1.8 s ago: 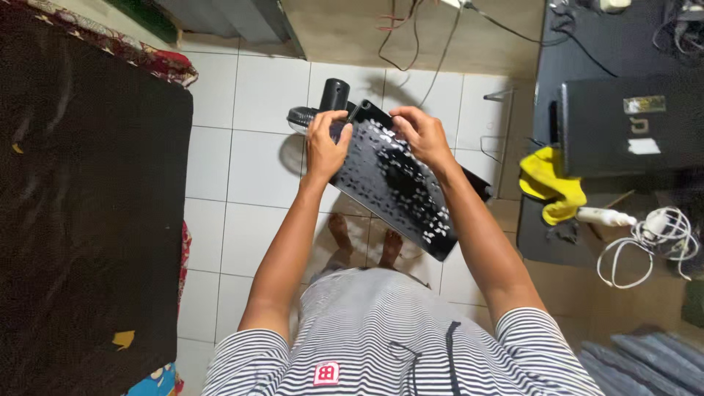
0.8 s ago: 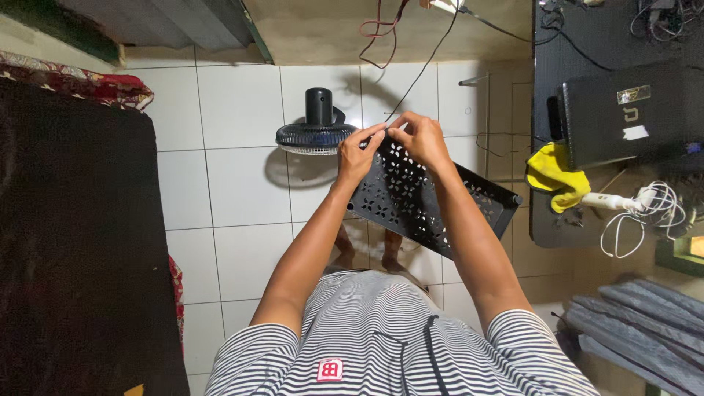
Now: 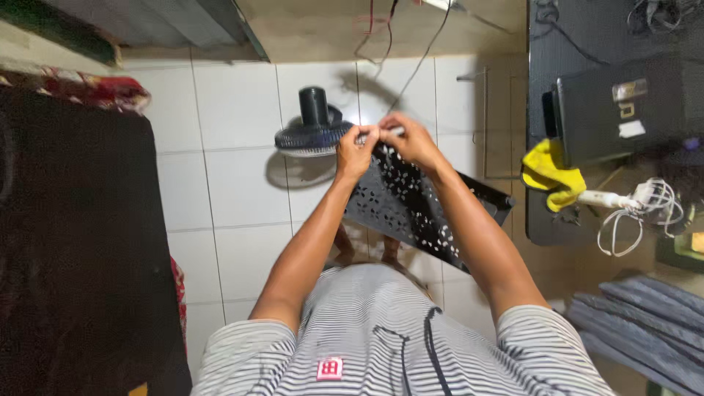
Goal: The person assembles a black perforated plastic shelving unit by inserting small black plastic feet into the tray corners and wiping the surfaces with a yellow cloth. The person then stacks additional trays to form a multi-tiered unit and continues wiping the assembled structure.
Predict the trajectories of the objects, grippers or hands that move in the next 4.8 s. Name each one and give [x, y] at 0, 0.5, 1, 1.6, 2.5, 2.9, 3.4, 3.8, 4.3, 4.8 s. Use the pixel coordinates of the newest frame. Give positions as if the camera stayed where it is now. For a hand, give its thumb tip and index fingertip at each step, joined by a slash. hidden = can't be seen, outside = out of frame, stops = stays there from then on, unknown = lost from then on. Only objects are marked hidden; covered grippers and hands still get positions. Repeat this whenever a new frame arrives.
black perforated plastic shelving unit: [424, 204] [422, 202] [419, 205] [419, 206] [423, 206] [422, 209] [419, 209] [418, 208] [418, 214] [437, 219]
small black plastic foot: [375, 135] [373, 135] [374, 137] [375, 137] [377, 137] [375, 137] [375, 138] [375, 139] [396, 145] [421, 152]
left hand: [375, 133]/[375, 132] [372, 145]/[372, 127] [372, 145]/[369, 134] [371, 140]/[369, 142] [366, 139]/[371, 135] [366, 140]/[369, 137] [363, 142]/[367, 138] [365, 141]/[366, 139] [368, 143]/[367, 140] [448, 179]/[450, 160]
right hand: [381, 138]/[382, 128] [376, 140]/[381, 129] [380, 141]/[374, 131] [378, 138]/[373, 133] [378, 143]/[382, 133] [381, 148]/[374, 128] [379, 147]/[373, 137] [381, 150]/[377, 126] [374, 144]/[372, 130] [523, 204]/[529, 196]

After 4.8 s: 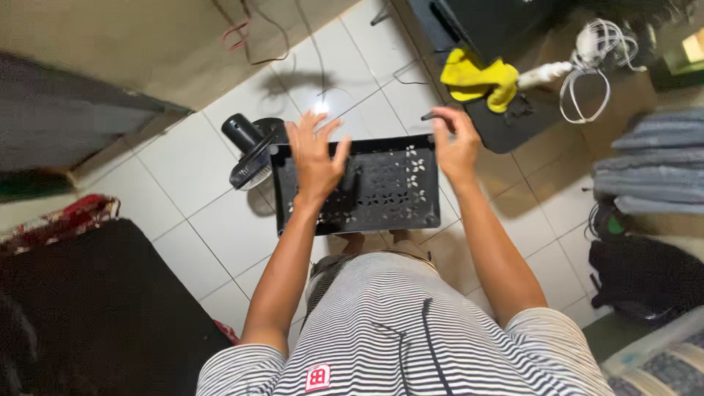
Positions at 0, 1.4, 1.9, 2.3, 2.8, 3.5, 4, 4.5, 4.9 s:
black perforated plastic shelving unit: [357, 185] [345, 185] [345, 185] [340, 186] [344, 187] [341, 188] [336, 191] stops
small black plastic foot: [429, 116] [423, 135] [425, 135] [422, 145] [423, 146] [416, 141] [412, 144] hidden hidden
left hand: [346, 141]/[336, 124] [393, 137]/[396, 130] [397, 137]/[398, 131] [417, 148]/[418, 134] [416, 147]/[421, 140] [411, 140]/[406, 139] [408, 142]/[403, 145] [404, 145]/[399, 149] [403, 146]/[398, 151]
right hand: [436, 121]/[438, 110] [418, 142]/[424, 130] [427, 141]/[426, 127] [427, 144]/[433, 140] [423, 154]/[430, 142] [417, 148]/[422, 136] [415, 150]/[418, 137] [418, 149]/[403, 138] [414, 148]/[402, 140]

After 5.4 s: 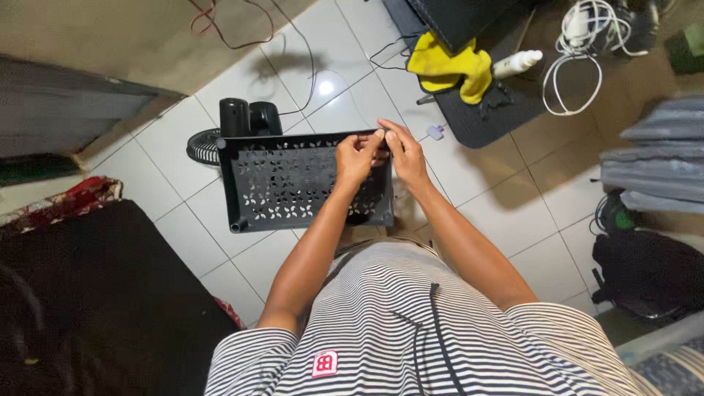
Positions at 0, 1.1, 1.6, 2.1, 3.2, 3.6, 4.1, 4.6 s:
black perforated plastic shelving unit: [307, 181] [315, 153] stops
small black plastic foot: hidden hidden [499, 97] [515, 82] [277, 173] [235, 191] [237, 193] hidden
left hand: [379, 134]/[377, 139] [478, 163]/[466, 158] [489, 114]/[489, 95] [484, 92]/[483, 86] [230, 186]/[234, 182] [230, 192]/[233, 182] [229, 194]/[231, 184] [234, 201]/[239, 194]
right hand: [389, 135]/[382, 125] [500, 153]/[500, 142] [503, 106]/[511, 89] [520, 87]/[517, 75] [275, 183]/[274, 169] [247, 195]/[239, 184] [244, 192]/[240, 188] [243, 188]/[239, 183]

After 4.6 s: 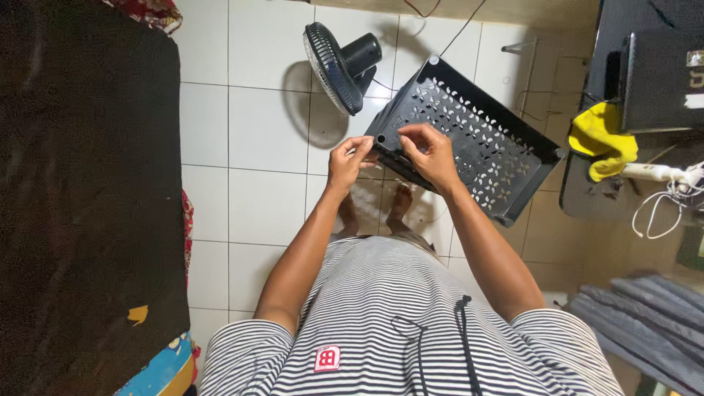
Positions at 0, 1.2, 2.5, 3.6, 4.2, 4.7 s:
small black plastic foot: hidden [544, 211] [544, 211] [569, 225] [580, 242] [462, 216]
left hand: [367, 143]/[371, 140] [533, 270]/[531, 271] [656, 260]/[650, 256] [660, 240]/[656, 242] outside [523, 341]/[517, 303]
right hand: [403, 140]/[402, 133] [582, 338]/[579, 330] [635, 277]/[640, 279] [670, 257]/[680, 257] outside [535, 367]/[541, 358]

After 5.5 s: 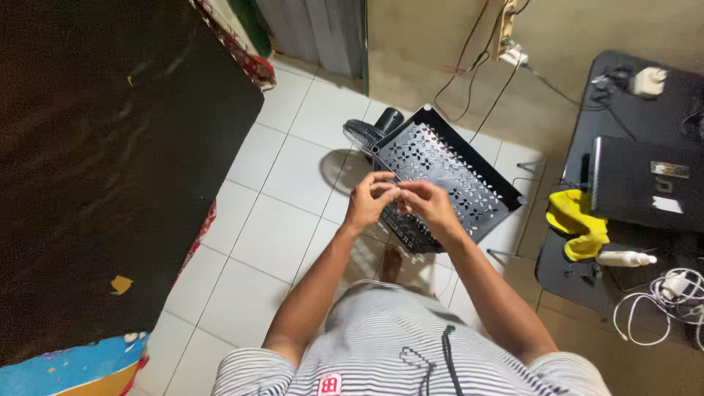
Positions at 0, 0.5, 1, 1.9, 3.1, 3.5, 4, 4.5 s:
black perforated plastic shelving unit: [442, 181] [442, 181] [442, 181] [456, 175] [507, 204] [508, 207] [495, 199] [495, 195]
small black plastic foot: [397, 188] [379, 150] [378, 153] [391, 151] hidden [407, 160] stops
small black plastic foot: hidden hidden hidden hidden hidden hidden [611, 296] [611, 280]
left hand: [395, 191]/[391, 176] [364, 149]/[366, 144] [371, 153]/[379, 156] [386, 156]/[390, 154] [469, 175]/[475, 165] [551, 243]/[562, 235] [567, 249]/[583, 227] [565, 243]/[576, 228]
right hand: [403, 192]/[398, 186] [389, 157]/[387, 154] [384, 155]/[385, 155] [392, 157]/[397, 157] [478, 203]/[478, 203] [602, 275]/[598, 272] [599, 294]/[620, 295] [605, 281]/[614, 282]

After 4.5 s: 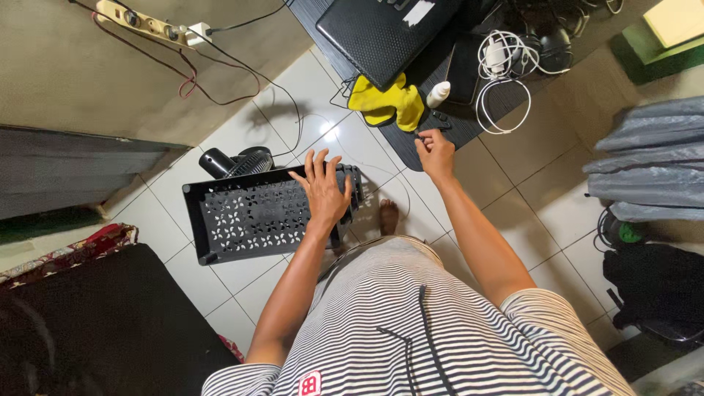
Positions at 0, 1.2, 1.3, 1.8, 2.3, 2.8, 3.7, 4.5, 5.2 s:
black perforated plastic shelving unit: [267, 217] [243, 207] [248, 204] [251, 203] [243, 206] [243, 202] [230, 210] stops
small black plastic foot: [419, 135] [269, 223] [273, 223] [323, 214] [317, 224] [316, 228] hidden hidden hidden
small black plastic foot: hidden hidden hidden hidden hidden hidden [422, 137] [400, 153] [284, 212]
left hand: [348, 179]/[340, 161] [257, 267]/[248, 240] [261, 266]/[256, 244] [277, 246]/[274, 244] [308, 228]/[307, 227] [310, 229]/[309, 228] [389, 171]/[385, 163] [395, 152]/[390, 142] [276, 218]/[277, 204]
right hand: [416, 140]/[422, 133] [270, 232]/[273, 224] [274, 231]/[277, 223] [324, 217]/[324, 213] [323, 224]/[323, 218] [323, 228]/[322, 223] [424, 157]/[427, 144] [402, 155]/[404, 150] [295, 210]/[295, 205]

